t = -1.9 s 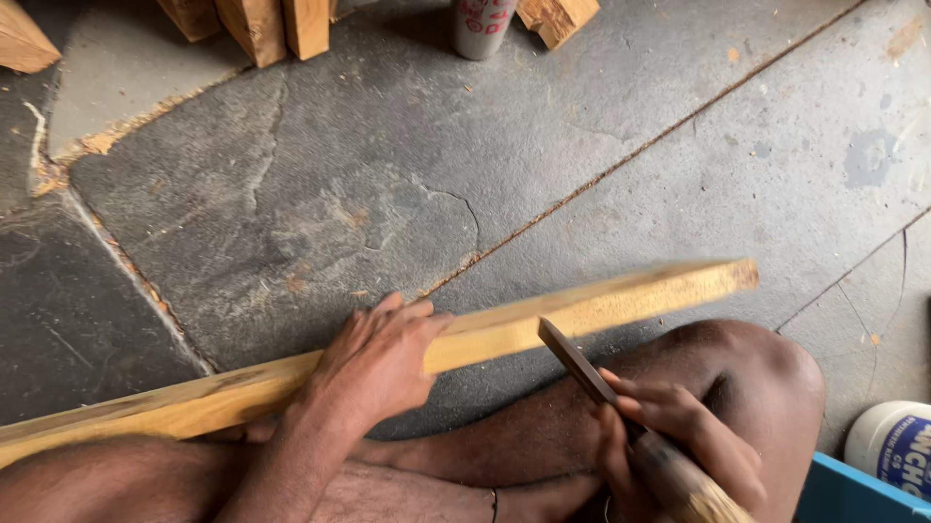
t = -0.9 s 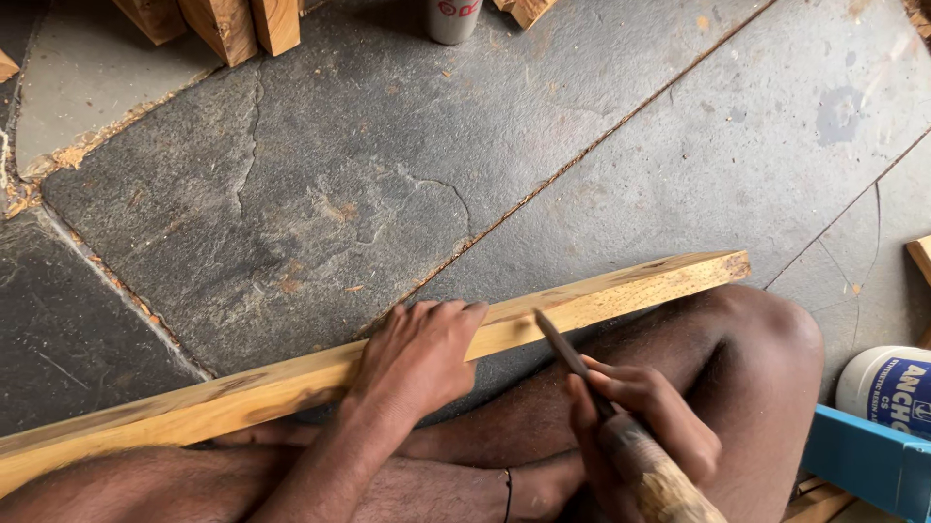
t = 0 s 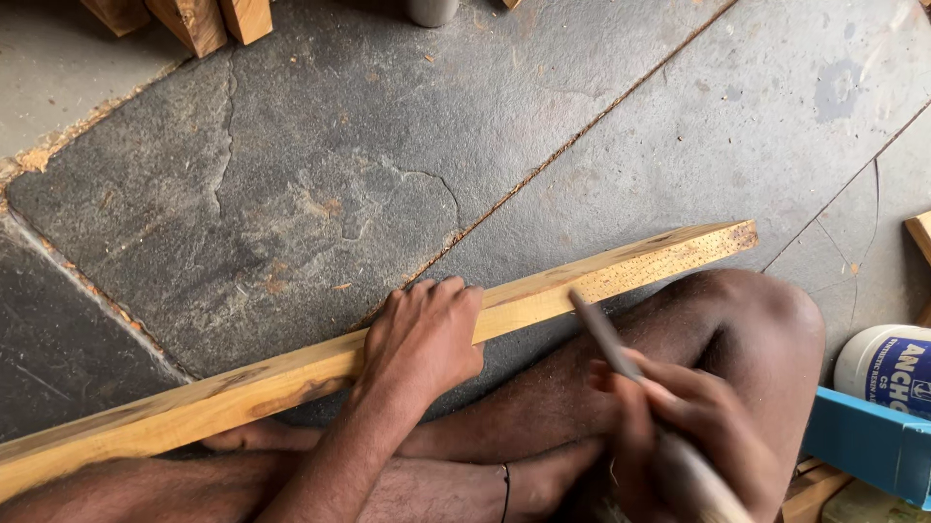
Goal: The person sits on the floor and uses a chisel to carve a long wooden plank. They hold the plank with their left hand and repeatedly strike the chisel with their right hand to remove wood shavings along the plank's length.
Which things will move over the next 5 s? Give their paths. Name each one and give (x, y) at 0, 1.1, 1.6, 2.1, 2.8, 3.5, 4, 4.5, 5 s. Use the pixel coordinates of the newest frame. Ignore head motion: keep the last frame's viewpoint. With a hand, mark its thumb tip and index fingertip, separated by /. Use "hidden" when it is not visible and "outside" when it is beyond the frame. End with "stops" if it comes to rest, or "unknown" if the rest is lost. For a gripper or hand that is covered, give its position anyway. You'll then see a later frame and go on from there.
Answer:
wooden-handled chisel: (666, 443) (634, 419) (676, 438) (681, 443) (711, 463) (649, 419) (665, 435) (644, 408) (640, 408)
left hand: (459, 345)/(460, 312) (462, 347)/(466, 299) (463, 334)/(463, 305) (459, 332)/(467, 288) (463, 328)/(468, 282) (457, 334)/(463, 288) (461, 336)/(464, 282) stops
right hand: (623, 368)/(646, 382) (582, 346)/(605, 360) (602, 364)/(618, 375) (595, 361)/(611, 366) (626, 374)/(639, 360) (611, 364)/(629, 363) (620, 363)/(635, 361) (595, 332)/(607, 340) (594, 338)/(614, 341)

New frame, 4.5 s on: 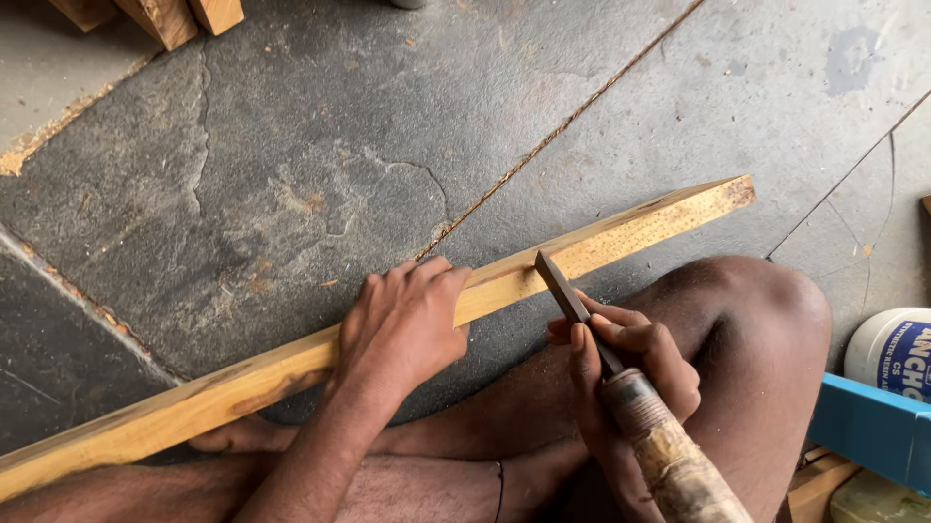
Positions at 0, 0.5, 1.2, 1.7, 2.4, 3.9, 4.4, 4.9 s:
wooden-handled chisel: (633, 400) (630, 399) (645, 407) (678, 428) (669, 413) (643, 386) (662, 388) (716, 451)
right hand: (582, 322)/(595, 329) (582, 328)/(603, 330) (586, 322)/(601, 307) (630, 352)/(645, 346) (630, 329)/(659, 330) (588, 309)/(610, 311) (613, 319)/(630, 316) (620, 336)/(638, 328)

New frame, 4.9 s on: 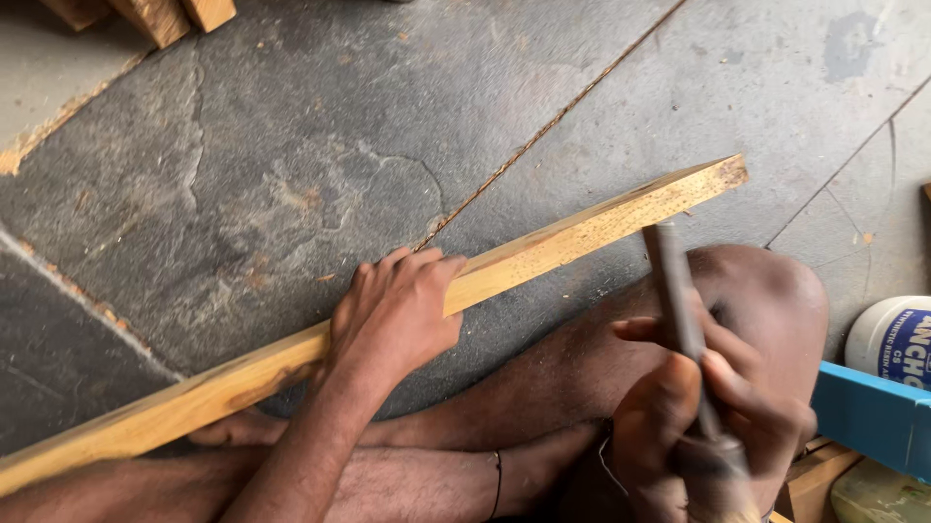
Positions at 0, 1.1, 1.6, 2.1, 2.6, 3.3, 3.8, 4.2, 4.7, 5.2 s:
long wooden plank: (301, 354) (301, 356) (297, 355) (298, 353) (300, 351) (295, 353) (299, 354) (296, 355) (283, 361) (409, 276)
wooden-handled chisel: (707, 440) (729, 439) (646, 384) (675, 373) (717, 429) (687, 387) (699, 415) (693, 415) (727, 394) outside
left hand: (443, 310)/(454, 259) (443, 311)/(450, 258) (441, 314)/(451, 254) (438, 313)/(448, 261) (439, 310)/(448, 258) (440, 311)/(446, 259) (439, 303)/(445, 253) (442, 306)/(444, 254) (448, 305)/(438, 250) (434, 302)/(421, 244)
right hand: (609, 326)/(628, 318) (720, 371)/(756, 360) (610, 312)/(627, 308) (624, 298)/(633, 287) (656, 320)/(670, 314) (650, 304)/(657, 290) (639, 330)/(655, 314) (603, 313)/(622, 301) (664, 322)/(697, 303) (827, 493)/(882, 463)

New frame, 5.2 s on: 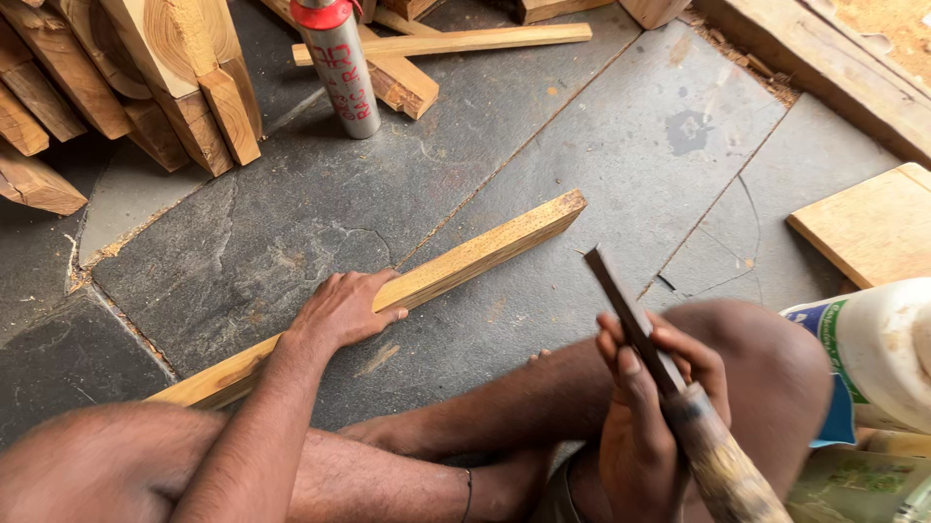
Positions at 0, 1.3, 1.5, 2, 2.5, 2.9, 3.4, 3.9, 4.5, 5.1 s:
long wooden plank: (386, 298) (291, 335) (343, 336) (353, 359) (347, 347) (352, 351) (355, 349) (358, 354) (352, 353) (358, 346)
wooden-handled chisel: (689, 413) (522, 357) (494, 352) (463, 342) (482, 340) (515, 332) (507, 348) (445, 334) (470, 341) (448, 329)
left hand: (404, 316)/(395, 276) (396, 331)/(387, 300) (387, 355)/(395, 303) (398, 370)/(413, 317) (386, 353)/(406, 308) (385, 357)/(395, 328) (389, 357)/(402, 319) (388, 358)/(402, 319) (386, 357)/(404, 312) (383, 351)/(401, 309)
right hand: (631, 361)/(659, 335) (495, 320)/(495, 320) (468, 308)/(475, 322) (425, 304)/(439, 300) (445, 302)/(455, 307) (443, 308)/(453, 315) (444, 305)/(454, 313) (413, 287)/(427, 294) (438, 303)/(455, 303) (411, 290)/(422, 284)

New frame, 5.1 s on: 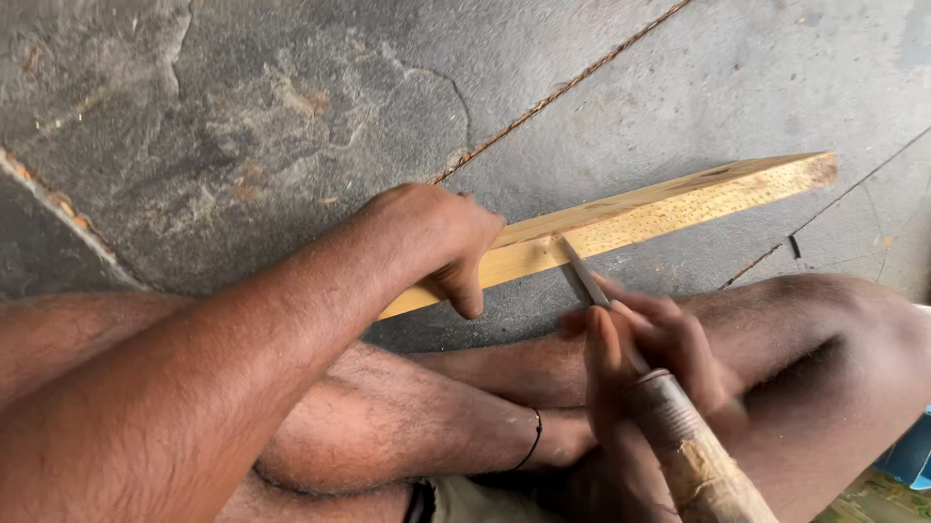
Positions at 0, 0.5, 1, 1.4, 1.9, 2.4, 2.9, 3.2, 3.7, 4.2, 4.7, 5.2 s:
long wooden plank: (413, 298) (405, 299) (400, 297) (400, 298) (400, 302) (398, 298) stops
wooden-handled chisel: (663, 404) (657, 416) (729, 454) (758, 454) (662, 405) (694, 405) (746, 448) (696, 406) (756, 454) (661, 422) (728, 443) (721, 439)
left hand: (456, 320)/(472, 249) (458, 325)/(477, 242) (455, 324)/(475, 245) (455, 324)/(481, 233) (458, 326)/(490, 220) (455, 326)/(483, 226) (449, 325)/(489, 219) (450, 326)/(484, 219) (454, 320)/(491, 213) (447, 322)/(486, 213) stops
right hand: (586, 305)/(597, 290) (604, 320)/(620, 323) (657, 360)/(692, 349) (615, 334)/(632, 331) (604, 344)/(689, 313) (635, 306)/(656, 303) (727, 360)/(734, 332) (642, 327)/(644, 326) (623, 336)/(633, 340) (630, 337)/(642, 329) (644, 355)/(655, 349) (672, 344)/(681, 316)

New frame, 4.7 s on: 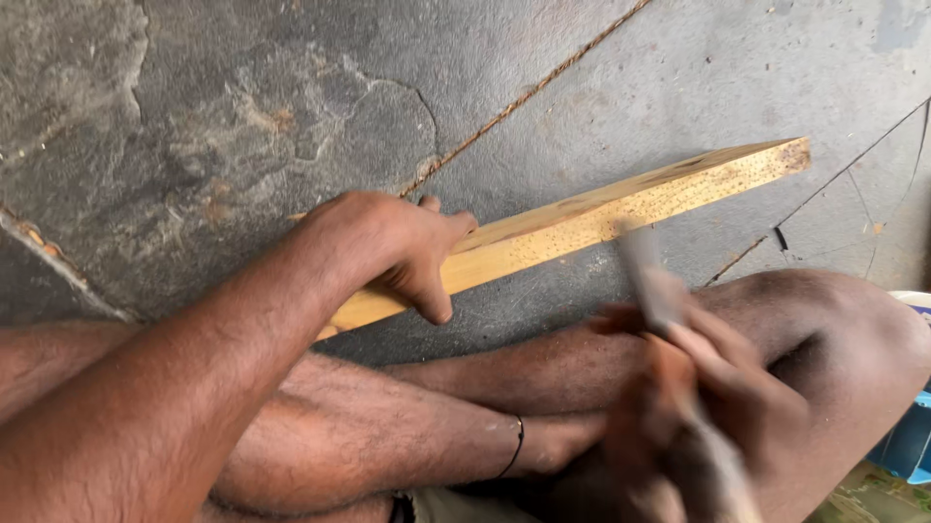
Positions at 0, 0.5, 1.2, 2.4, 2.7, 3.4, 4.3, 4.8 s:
long wooden plank: (370, 305) (369, 306) (371, 305) (355, 302) (423, 249) (472, 252) (468, 289) (474, 279)
wooden-handled chisel: (698, 443) (682, 441) (708, 443) (732, 407) (769, 403) (724, 395) (669, 409) (672, 392)
left hand: (431, 330)/(461, 219) (425, 328)/(459, 219) (428, 329)/(459, 220) (426, 310)/(452, 246) (526, 290)/(554, 160) (452, 284)/(483, 223) (462, 365)/(444, 286) (465, 328)/(450, 257)
right hand: (612, 356)/(627, 349) (631, 346)/(641, 316) (619, 328)/(632, 318) (683, 313)/(718, 303) (711, 320)/(763, 290) (667, 314)/(665, 324) (609, 349)/(625, 342) (583, 305)/(612, 311)

